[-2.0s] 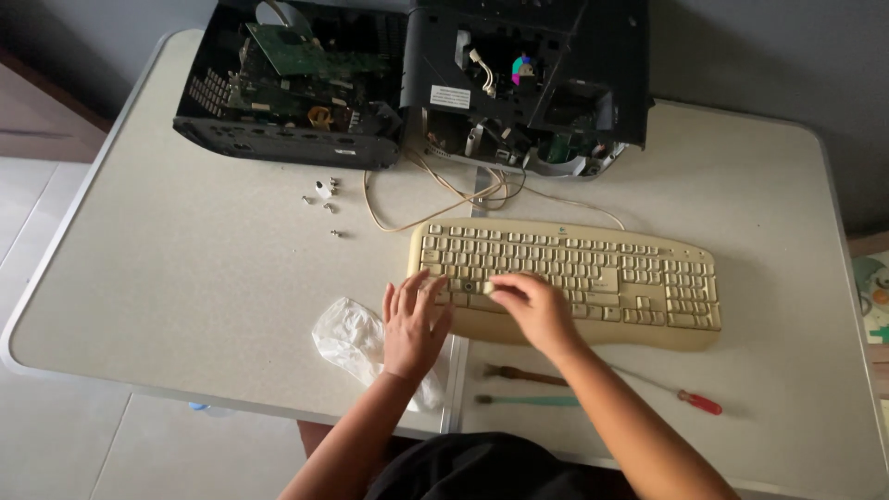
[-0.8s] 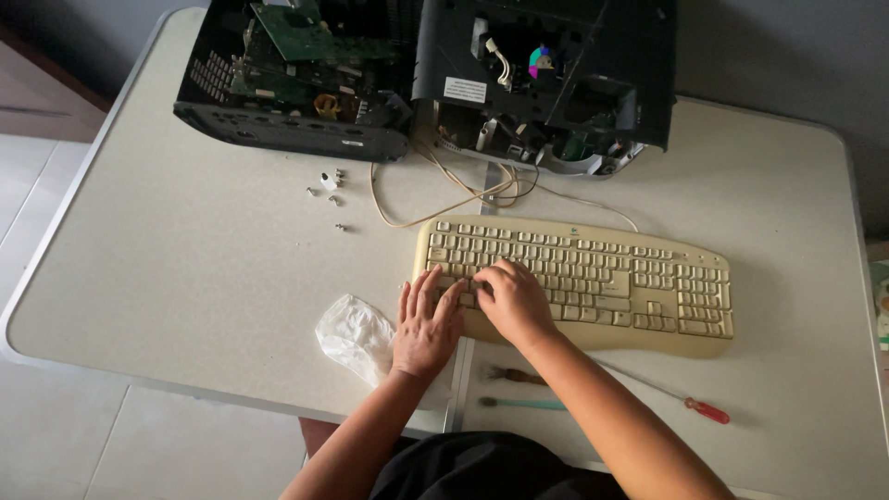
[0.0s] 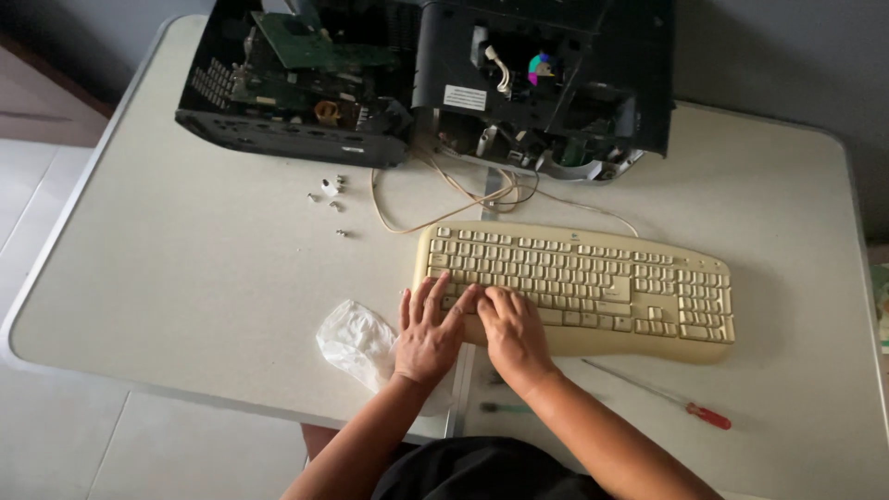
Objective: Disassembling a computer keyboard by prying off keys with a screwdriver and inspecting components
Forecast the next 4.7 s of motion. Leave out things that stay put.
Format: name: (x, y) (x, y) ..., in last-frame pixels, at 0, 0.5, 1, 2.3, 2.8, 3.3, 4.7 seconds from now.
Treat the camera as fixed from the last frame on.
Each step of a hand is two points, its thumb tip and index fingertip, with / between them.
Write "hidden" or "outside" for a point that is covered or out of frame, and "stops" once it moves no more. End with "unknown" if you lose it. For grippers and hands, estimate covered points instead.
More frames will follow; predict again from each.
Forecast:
red-handled screwdriver: (671, 399) (671, 399) (671, 399) (671, 399) (671, 399) (671, 399) (576, 306)
left hand: (461, 323)/(475, 289) (459, 323)/(473, 290) (457, 321)/(455, 286) (461, 321)/(468, 286) (460, 321)/(460, 284) (469, 323)/(473, 290) (488, 348)/(487, 312)
right hand: (487, 312)/(481, 301) (478, 314)/(478, 301) (508, 304)/(483, 287) (490, 309)/(482, 305) (504, 315)/(485, 295) (633, 359)/(628, 345) (535, 315)/(536, 324)

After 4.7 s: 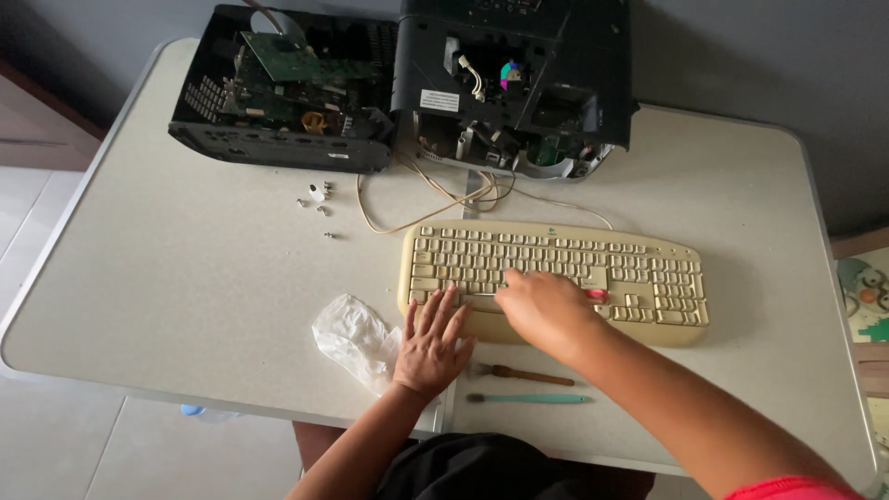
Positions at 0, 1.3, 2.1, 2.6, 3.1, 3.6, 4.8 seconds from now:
red-handled screwdriver: (553, 292) (556, 335) (548, 286) (534, 326) (552, 329) (537, 308) (531, 331)
left hand: (472, 339)/(469, 303) (471, 341)/(469, 308) (472, 342)/(469, 307) (472, 340)/(470, 307) (457, 305)/(456, 275) stops
right hand: (515, 302)/(517, 312) (534, 328)/(511, 318) (514, 287)/(505, 300) (522, 326)/(505, 309) (514, 319)/(501, 308) (511, 309)/(509, 314) (510, 321)/(505, 319)

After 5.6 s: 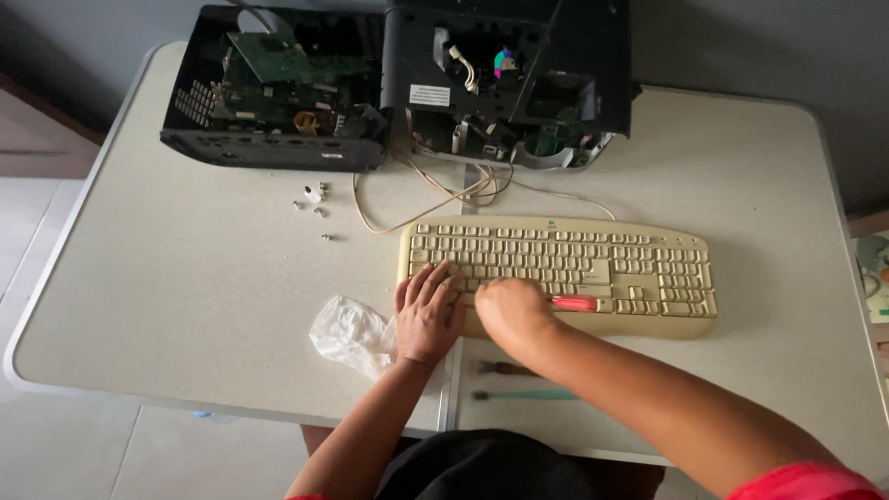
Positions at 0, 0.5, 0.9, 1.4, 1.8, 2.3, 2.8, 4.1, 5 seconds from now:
red-handled screwdriver: (536, 299) (537, 334) (536, 330) (543, 306) (523, 324) (528, 353) (521, 356) (518, 329) (564, 318)
right hand: (489, 295)/(490, 302) (503, 319)/(503, 308) (498, 315)/(495, 304) (492, 298)/(490, 292) (496, 315)/(493, 304) (490, 316)/(486, 323) (477, 311)/(476, 321) (495, 320)/(476, 301) (516, 310)/(512, 311)

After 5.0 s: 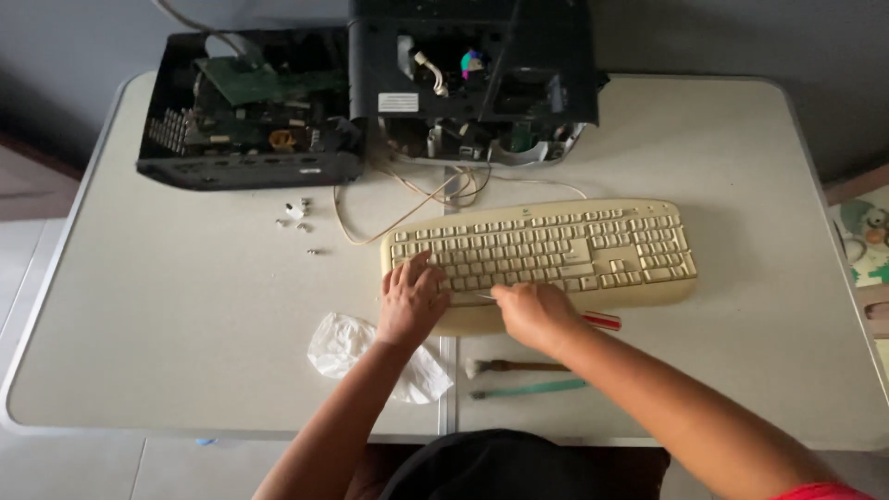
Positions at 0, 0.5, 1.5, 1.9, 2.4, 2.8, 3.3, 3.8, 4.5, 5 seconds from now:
beige computer keyboard: (539, 264) (539, 263) (539, 263) (539, 263) (539, 263) (539, 263) (544, 271) (542, 282) stops
red-handled screwdriver: (553, 308) (531, 268) (525, 274) (572, 304) (680, 324) (713, 313) (720, 324) (634, 339) (548, 307) (559, 338)
beige keycap: hidden hidden (449, 283) (424, 277) (418, 278) (343, 284) stops
left hand: (446, 294)/(439, 278) (447, 294)/(439, 283) (453, 295)/(444, 279) (439, 298)/(428, 269) (420, 289)/(418, 277) (343, 286)/(341, 278) (393, 301)/(388, 285) (473, 337)/(474, 312) stops
right hand: (505, 304)/(501, 306) (483, 276)/(490, 288) (462, 287)/(480, 292) (520, 292)/(536, 305) (661, 289)/(660, 289) (714, 272)/(700, 273) (720, 278)/(703, 284) (576, 313)/(563, 316) (498, 313)/(502, 326) (514, 327)/(494, 317)

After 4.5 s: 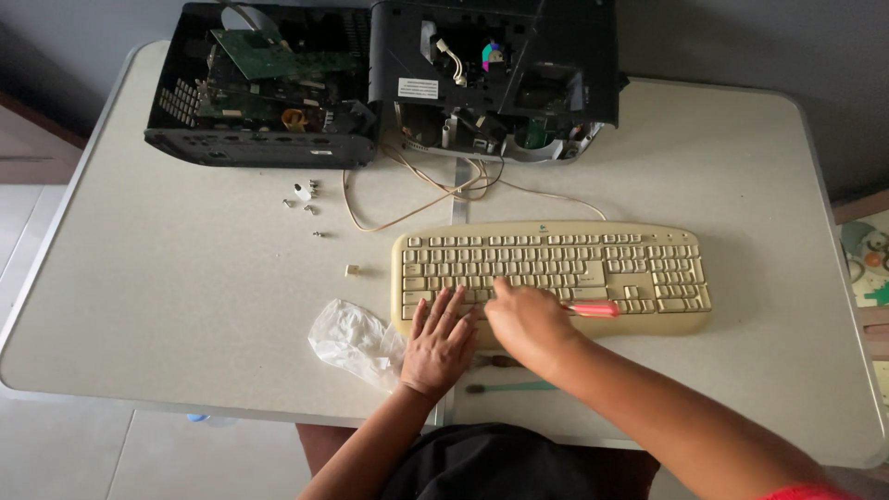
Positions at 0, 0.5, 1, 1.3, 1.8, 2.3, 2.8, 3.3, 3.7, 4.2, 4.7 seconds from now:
red-handled screwdriver: (554, 307) (564, 338) (511, 294) (571, 296) (563, 326) (538, 341) (562, 344) (542, 341) (538, 324) (537, 354) (545, 336)
left hand: (474, 331)/(479, 309) (477, 331)/(477, 311) (474, 336)/(475, 312) (474, 332)/(477, 312) (477, 330)/(478, 312) (477, 330)/(478, 310) (477, 332)/(470, 310) (477, 333)/(468, 314) (475, 335)/(467, 309) (471, 307)/(470, 288) (471, 304)/(474, 290)
right hand: (503, 309)/(507, 322) (519, 324)/(500, 313) (470, 316)/(476, 320) (514, 301)/(502, 306) (513, 313)/(500, 307) (506, 326)/(493, 314) (514, 323)/(498, 315) (497, 318)/(481, 310) (500, 311)/(479, 306) (504, 331)/(498, 312) (499, 318)/(488, 308)

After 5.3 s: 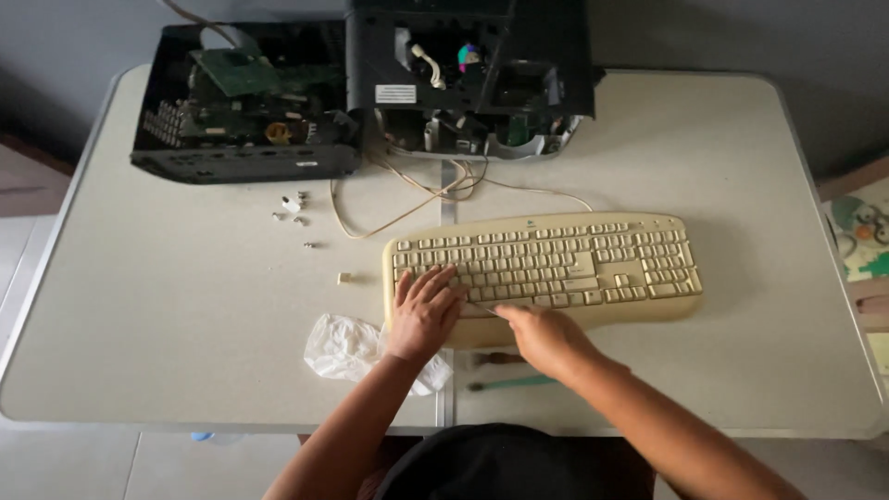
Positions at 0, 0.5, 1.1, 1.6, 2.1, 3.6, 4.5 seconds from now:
red-handled screwdriver: (550, 336) (509, 348) (534, 325) (551, 366) (547, 364) (587, 315) (576, 324)
beige keycap: (461, 292) (459, 289) (420, 280) (366, 284) (356, 288) (338, 280) (338, 280)
left hand: (462, 300)/(466, 288) (464, 300)/(464, 286) (419, 288)/(416, 280) (378, 291)/(368, 273) (362, 296)/(353, 282) (468, 326)/(477, 314) (466, 326)/(480, 310)
right hand: (516, 322)/(500, 311) (495, 333)/(480, 306) (509, 322)/(485, 308) (534, 355)/(513, 334) (535, 358)/(515, 337) (541, 313)/(522, 314) (525, 314)/(505, 309)

